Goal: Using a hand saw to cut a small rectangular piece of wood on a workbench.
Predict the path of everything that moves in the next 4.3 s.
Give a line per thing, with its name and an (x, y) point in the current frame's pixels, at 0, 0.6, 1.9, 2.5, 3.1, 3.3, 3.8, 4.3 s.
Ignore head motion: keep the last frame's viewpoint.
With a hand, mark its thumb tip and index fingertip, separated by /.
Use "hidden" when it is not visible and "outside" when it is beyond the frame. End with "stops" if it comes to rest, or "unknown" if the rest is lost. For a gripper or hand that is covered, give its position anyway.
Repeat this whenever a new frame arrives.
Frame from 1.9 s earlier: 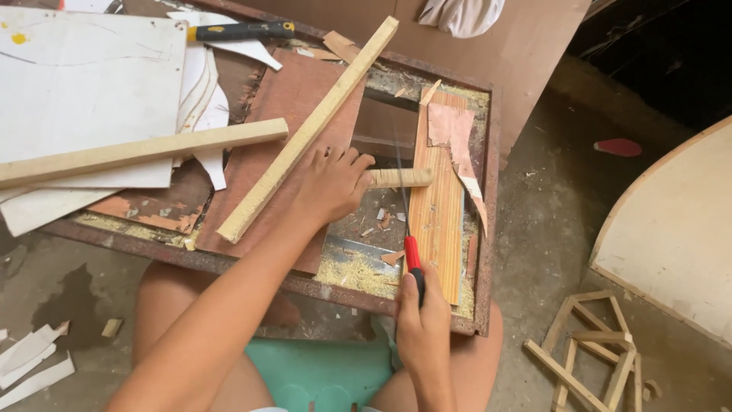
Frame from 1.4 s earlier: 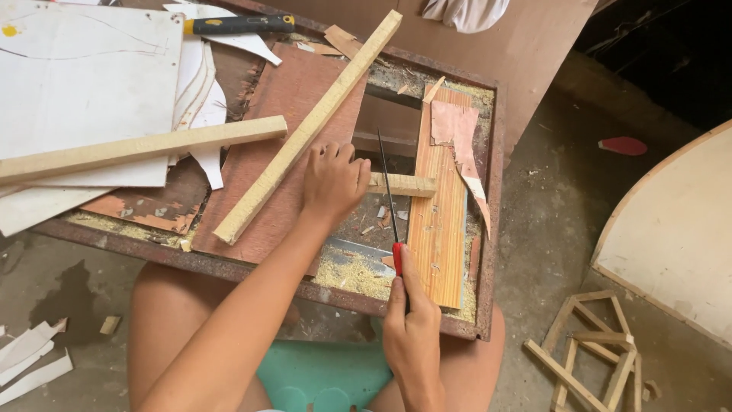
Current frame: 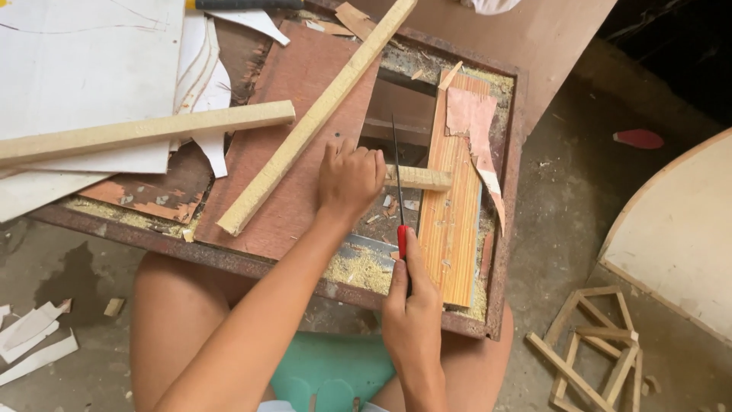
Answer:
hand saw with red and black handle: (403, 227) (416, 271) (404, 257) (406, 282) (410, 280) (406, 254) (401, 245) (411, 275)
right hand: (398, 266)/(410, 225) (415, 317)/(425, 279) (400, 302)/(411, 260) (402, 320)/(414, 280) (406, 325)/(414, 280) (402, 294)/(409, 254) (394, 286)/(406, 244) (410, 320)/(415, 282)

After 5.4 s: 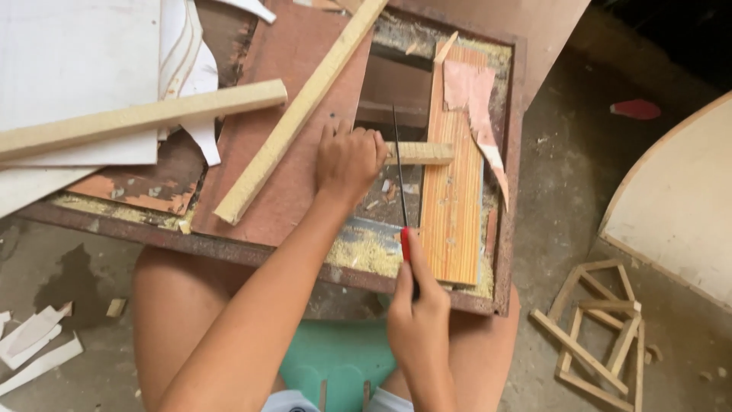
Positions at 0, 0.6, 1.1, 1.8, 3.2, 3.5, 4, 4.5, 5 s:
hand saw with red and black handle: (406, 229) (407, 207) (411, 216) (412, 241) (407, 233) (417, 254) (417, 247) (405, 199) (403, 186)
right hand: (403, 270)/(411, 226) (404, 244)/(409, 208) (410, 256)/(417, 217) (411, 284)/(417, 244) (404, 276)/(413, 232) (418, 300)/(423, 260) (419, 290)/(421, 253) (402, 234)/(411, 199) (401, 221)/(408, 186)

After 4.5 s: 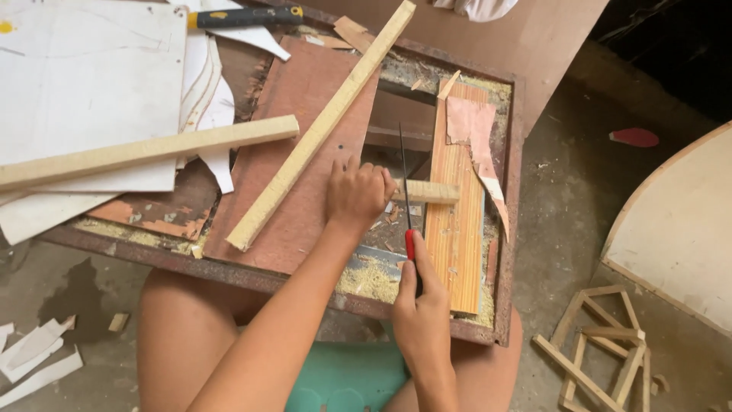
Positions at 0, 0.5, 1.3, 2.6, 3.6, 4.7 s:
hand saw with red and black handle: (409, 231) (408, 219) (478, 249) (415, 269) (413, 268) (401, 212)
left hand: (383, 172)/(371, 195) (385, 171)/(371, 193) (387, 196)/(386, 178) (383, 171)/(368, 205) (380, 168)/(367, 200) (377, 174)/(369, 187)
right hand: (406, 265)/(415, 231) (406, 252)/(413, 218) (479, 297)/(485, 254) (418, 312)/(422, 271) (415, 310)/(419, 267) (403, 241)/(408, 211)

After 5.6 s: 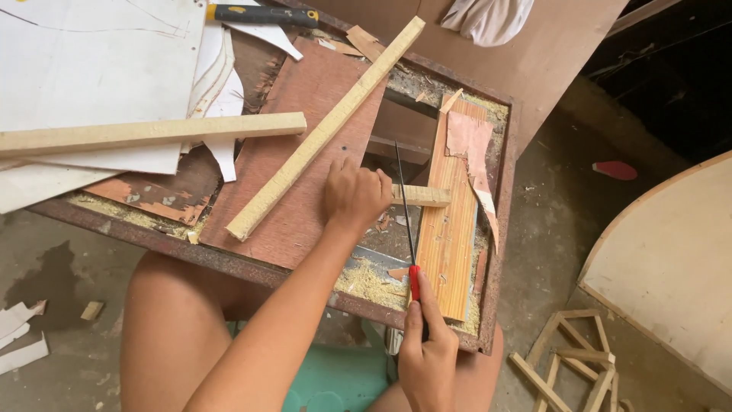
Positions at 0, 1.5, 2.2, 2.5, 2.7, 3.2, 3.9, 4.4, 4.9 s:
hand saw with red and black handle: (414, 267) (405, 277) (398, 232) (402, 223) (403, 221) (411, 222) (418, 220) (419, 224) (420, 237)
right hand: (414, 307)/(420, 271) (401, 316)/(412, 280) (390, 264)/(403, 235) (397, 254)/(405, 225) (397, 254)/(406, 221) (407, 253)/(413, 222) (409, 259)/(418, 221) (414, 260)/(414, 225) (411, 287)/(422, 253)

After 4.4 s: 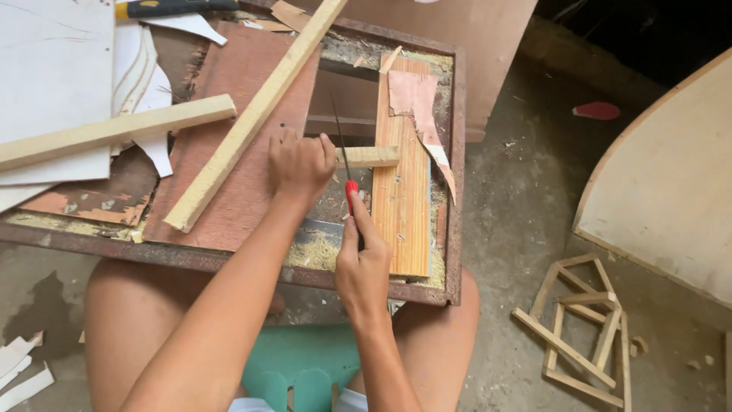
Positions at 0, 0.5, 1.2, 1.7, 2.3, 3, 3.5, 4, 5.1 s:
hand saw with red and black handle: (351, 182) (356, 196) (359, 223) (354, 201) (355, 218) (359, 228) (354, 215) (343, 182) (352, 191)
left hand: (323, 138)/(316, 162) (322, 132)/(314, 170) (325, 131)/(315, 169) (322, 132)/(315, 168) (321, 132)/(315, 164) (324, 133)/(316, 167) (321, 134)/(316, 167) (323, 135)/(316, 167) (347, 166)/(323, 153)
right hand: (351, 219)/(349, 185) (354, 247)/(362, 212) (360, 269)/(363, 234) (356, 245)/(357, 212) (357, 266)/(359, 228) (361, 275)/(363, 240) (355, 261)/(358, 224) (341, 221)/(347, 187) (354, 231)/(349, 249)

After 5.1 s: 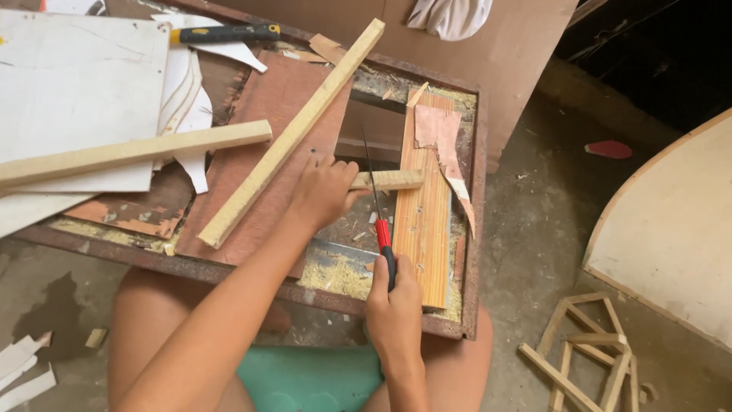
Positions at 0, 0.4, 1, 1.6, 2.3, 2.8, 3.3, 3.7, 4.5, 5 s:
hand saw with red and black handle: (381, 221) (385, 228) (383, 237) (388, 251) (377, 213) (391, 279) (382, 228) (381, 215) (376, 204) (378, 185)
right hand: (381, 260)/(374, 277) (388, 269)/(371, 270) (385, 278)/(369, 276) (390, 296)/(387, 318) (377, 247)/(368, 267) (394, 323)/(383, 329) (384, 267)/(364, 271) (382, 250)/(373, 270) (378, 239)/(371, 261) (381, 213)/(370, 230)

